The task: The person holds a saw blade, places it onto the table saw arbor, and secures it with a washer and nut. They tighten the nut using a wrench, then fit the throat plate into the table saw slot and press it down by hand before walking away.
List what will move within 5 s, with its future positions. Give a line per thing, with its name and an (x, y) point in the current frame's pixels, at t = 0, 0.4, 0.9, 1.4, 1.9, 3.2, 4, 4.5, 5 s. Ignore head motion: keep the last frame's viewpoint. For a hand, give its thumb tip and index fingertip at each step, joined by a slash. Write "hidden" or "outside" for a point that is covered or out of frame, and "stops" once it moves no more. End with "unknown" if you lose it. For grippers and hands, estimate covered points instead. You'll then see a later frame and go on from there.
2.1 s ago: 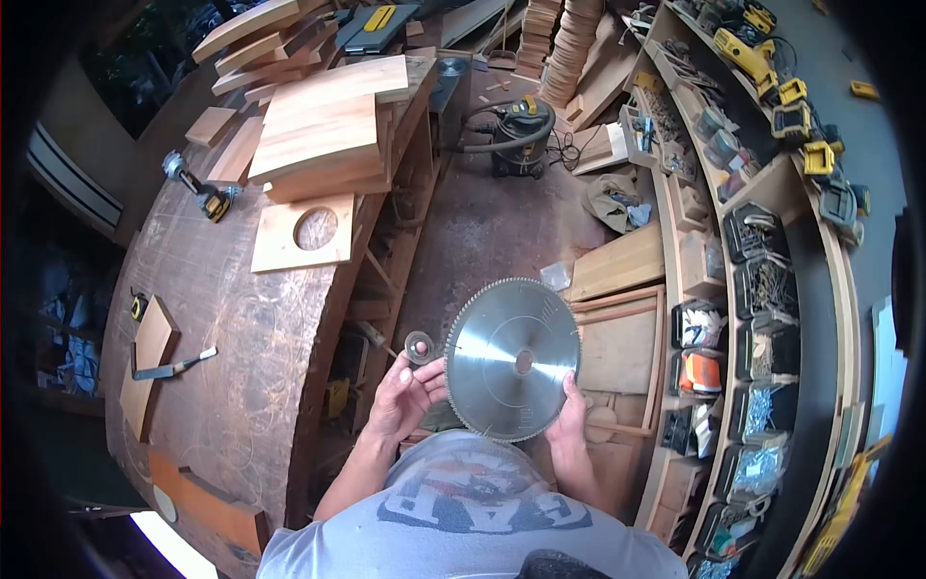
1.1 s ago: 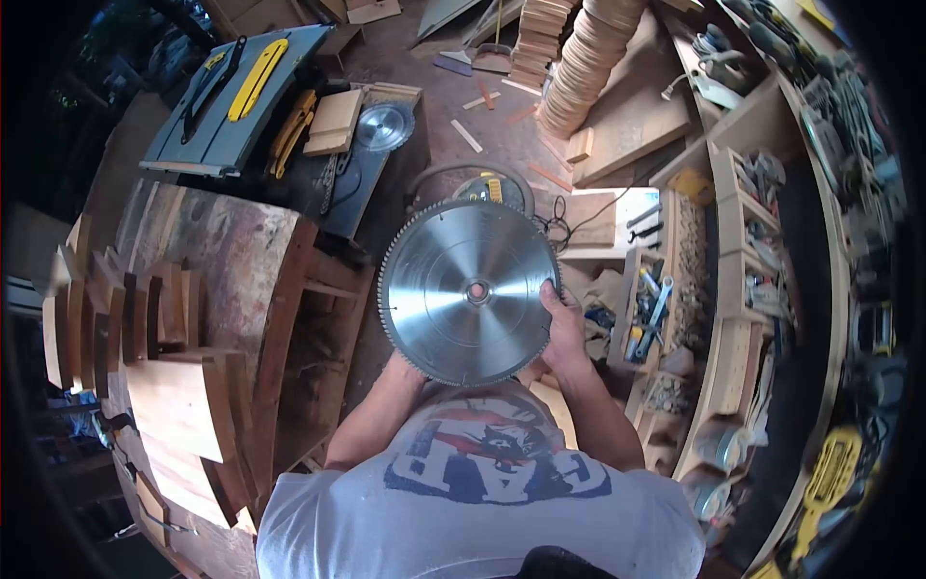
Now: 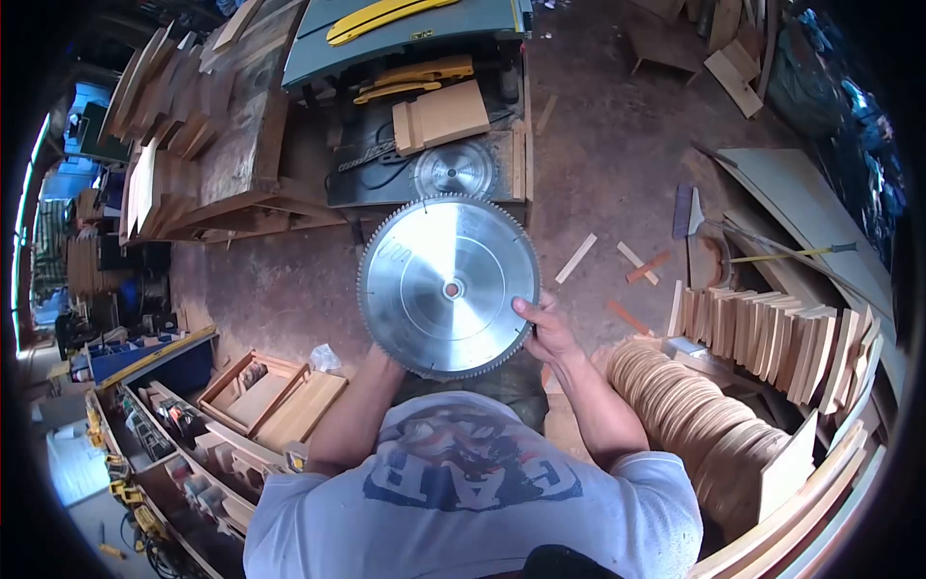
large silver saw blade: (450, 288) (516, 285) (619, 128) outside outside outside outside outside outside
round metal arbor washer: hidden hidden (514, 230) (516, 104) (496, 23) outside outside outside outside
left hand: (402, 279)/(420, 265) (474, 278)/(497, 259) (504, 225)/(516, 221) (503, 95)/(518, 97) (485, 14)/(497, 14) outside outside outside outside
right hand: (512, 306)/(497, 289) (607, 295)/(578, 263) (673, 173)/(667, 150) (697, 11)/outside outside outside outside outside outside

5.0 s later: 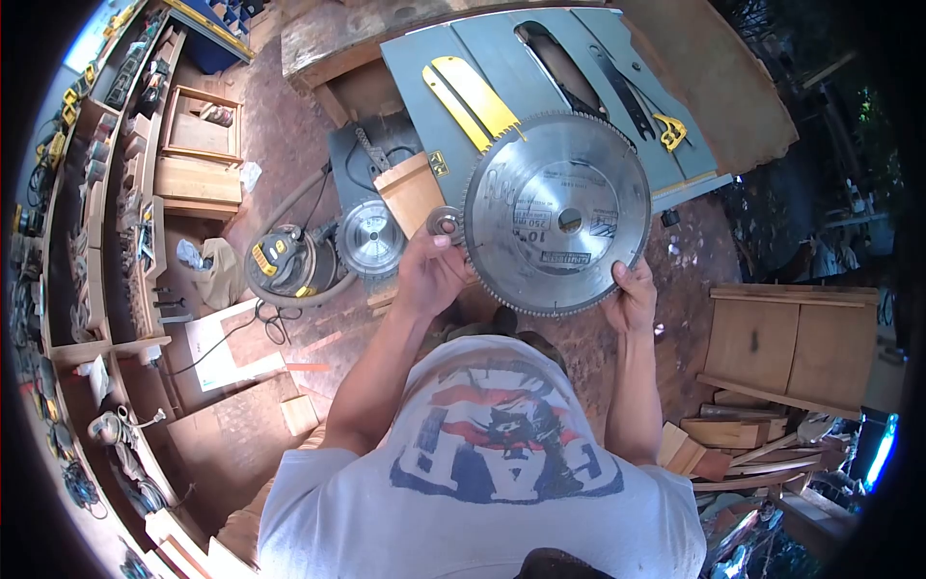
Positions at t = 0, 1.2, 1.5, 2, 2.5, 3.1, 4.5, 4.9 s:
large silver saw blade: (558, 216) (564, 218) (556, 233) (563, 195) (547, 178) stops
round metal arbor washer: (446, 224) (442, 215) (459, 220) (482, 207) stops
coarse-toothed silver saw blade: (373, 236) (373, 236) (373, 236) (373, 236) (373, 236) (368, 240) (365, 253) (366, 258)
left hand: (441, 238)/(448, 227) (451, 229)/(470, 207) (454, 220)/(470, 219) (484, 208)/(470, 211) (358, 292)/(355, 297) (348, 256)/(353, 261) (348, 276)/(355, 282) (373, 221)/(380, 215)
right hand: (621, 264)/(611, 233) (628, 280)/(619, 251) (603, 276)/(595, 252) (601, 237)/(599, 221) (591, 210)/(577, 223) (526, 319)/(524, 318) (350, 282)/(350, 276) (531, 234)/(535, 230)

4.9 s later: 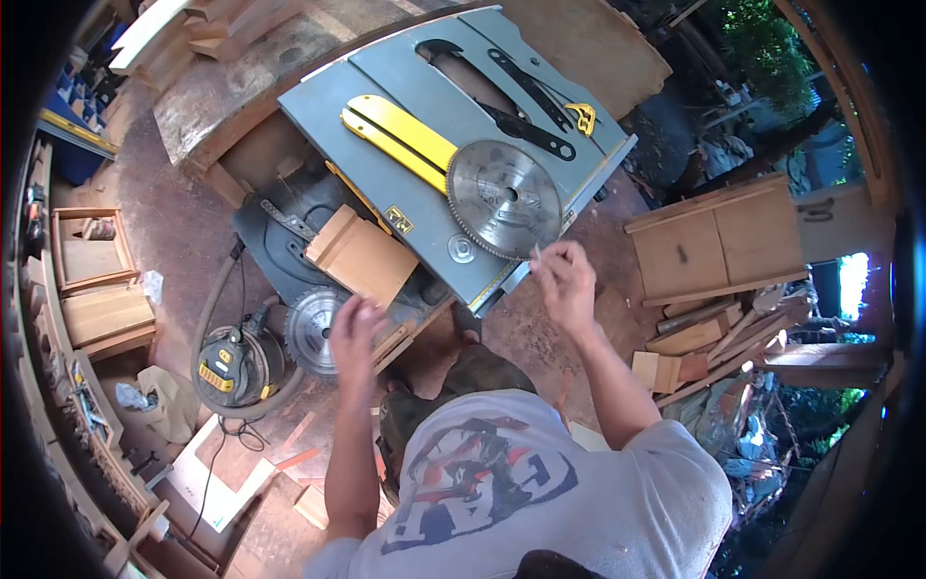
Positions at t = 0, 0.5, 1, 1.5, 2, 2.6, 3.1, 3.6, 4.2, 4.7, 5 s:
large silver saw blade: (506, 198) (510, 197) (401, 215) (358, 297) (365, 290) (453, 260) (560, 209) (540, 215) (541, 224) (539, 235) (527, 240)
round metal arbor washer: (462, 248) (462, 248) (462, 248) (462, 248) (462, 248) (461, 248) (460, 248) (496, 236) (545, 221) (543, 231) (531, 239)
small metal bushing ring: (535, 253) (611, 199) (557, 194) hidden hidden hidden hidden hidden hidden hidden hidden
left hand: (367, 308)/(361, 296) (492, 222)/(489, 224) (393, 294)/(387, 280) (357, 373)/(349, 359) (356, 363)/(354, 349) (418, 325)/(422, 316) (479, 249)/(457, 234) (482, 235)/(483, 229) (491, 245)/(520, 216) (477, 255)/(503, 218) (458, 285)/(478, 239)
right hand: (537, 266)/(539, 261) (612, 206)/(610, 199) (559, 205)/(562, 199) (477, 257)/(465, 243) (475, 256)/(459, 243) (523, 240)/(500, 238) (618, 227)/(603, 215) (611, 223)/(593, 211) (604, 225)/(586, 215) (597, 235)/(579, 227) (590, 234)/(571, 224)

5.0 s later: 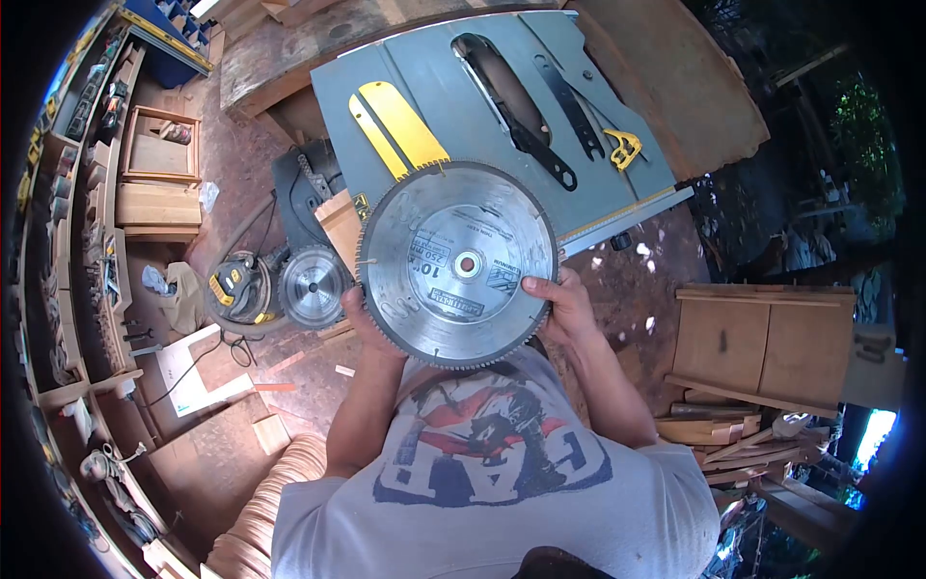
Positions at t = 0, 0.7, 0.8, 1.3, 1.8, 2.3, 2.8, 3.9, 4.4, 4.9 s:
large silver saw blade: (459, 265) (453, 254) (453, 254) (449, 257) (449, 261) (449, 265) (433, 276) (431, 277) (435, 249) (467, 223)
round metal arbor washer: (467, 265) (462, 261) (460, 260) (459, 261) (457, 259) (458, 271) (441, 282) (521, 244) (461, 250) (479, 230)
left hand: (348, 284)/(391, 248) (353, 294)/(402, 235) (350, 289)/(402, 234) (341, 277)/(395, 236) (340, 266)/(391, 234) (345, 264)/(381, 233) (353, 257)/(371, 251) (339, 291)/(366, 260) (383, 285)/(392, 242) (464, 268)/(444, 218)
right hand: (527, 282)/(516, 263) (524, 271)/(519, 248) (527, 273)/(516, 252) (541, 238)/(554, 207) (560, 229)/(509, 218) (511, 242)/(480, 240) (471, 235)/(441, 237) (542, 245)/(518, 237) (458, 275)/(468, 251) (479, 255)/(483, 230)

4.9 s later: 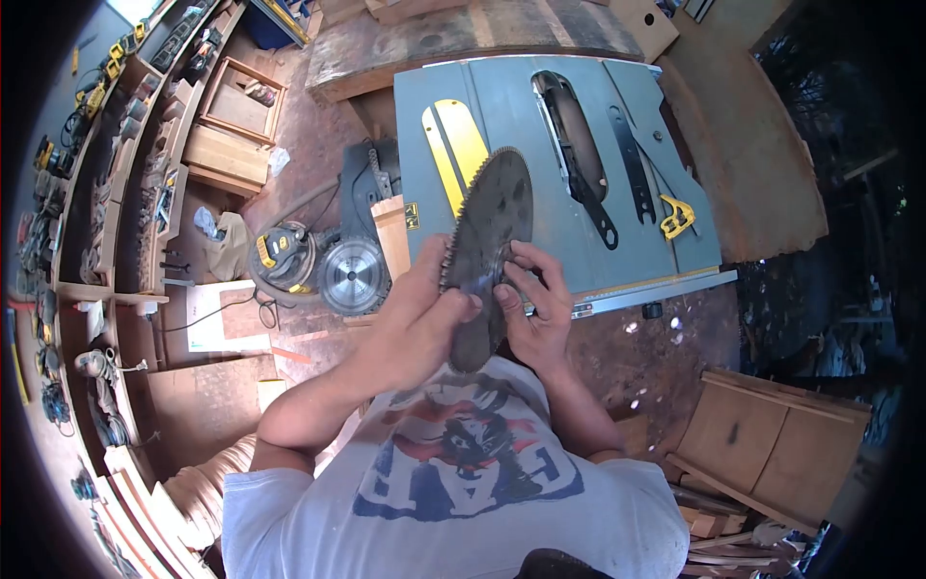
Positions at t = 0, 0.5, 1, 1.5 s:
large silver saw blade: (489, 258) (567, 268) (569, 278) (556, 285)
round metal arbor washer: (508, 266) (569, 265) (576, 277) (559, 284)
left hand: (468, 299)/(467, 249) (589, 370)/(596, 310) (444, 270)/(440, 247) (459, 267)/(458, 268)
right hand: (496, 290)/(506, 267) (575, 330)/(565, 312) (573, 296)/(559, 277) (562, 295)/(549, 272)

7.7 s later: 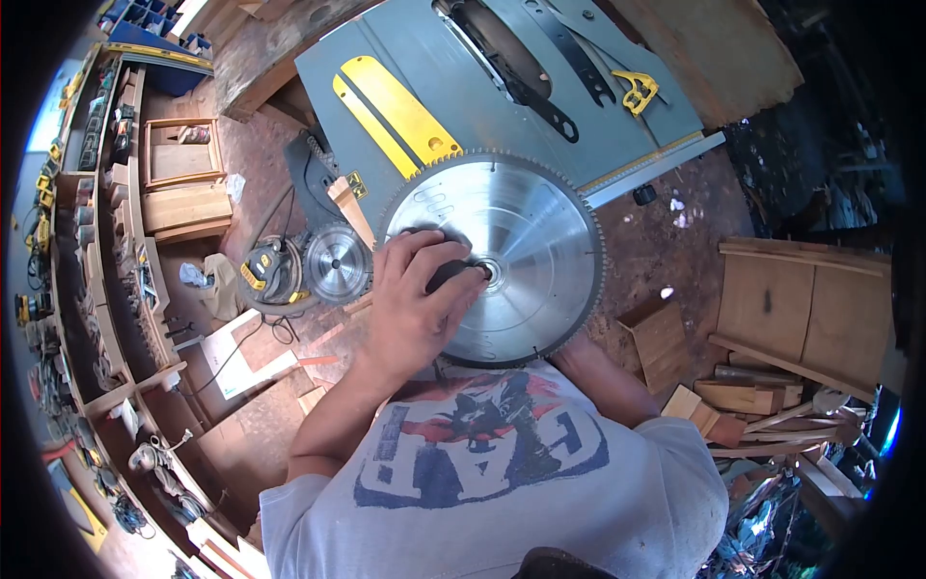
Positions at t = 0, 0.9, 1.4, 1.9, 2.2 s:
left hand: (471, 291)/(478, 275) (490, 285)/(491, 255) (491, 283)/(479, 247) (487, 296)/(470, 250) (474, 293)/(439, 230)

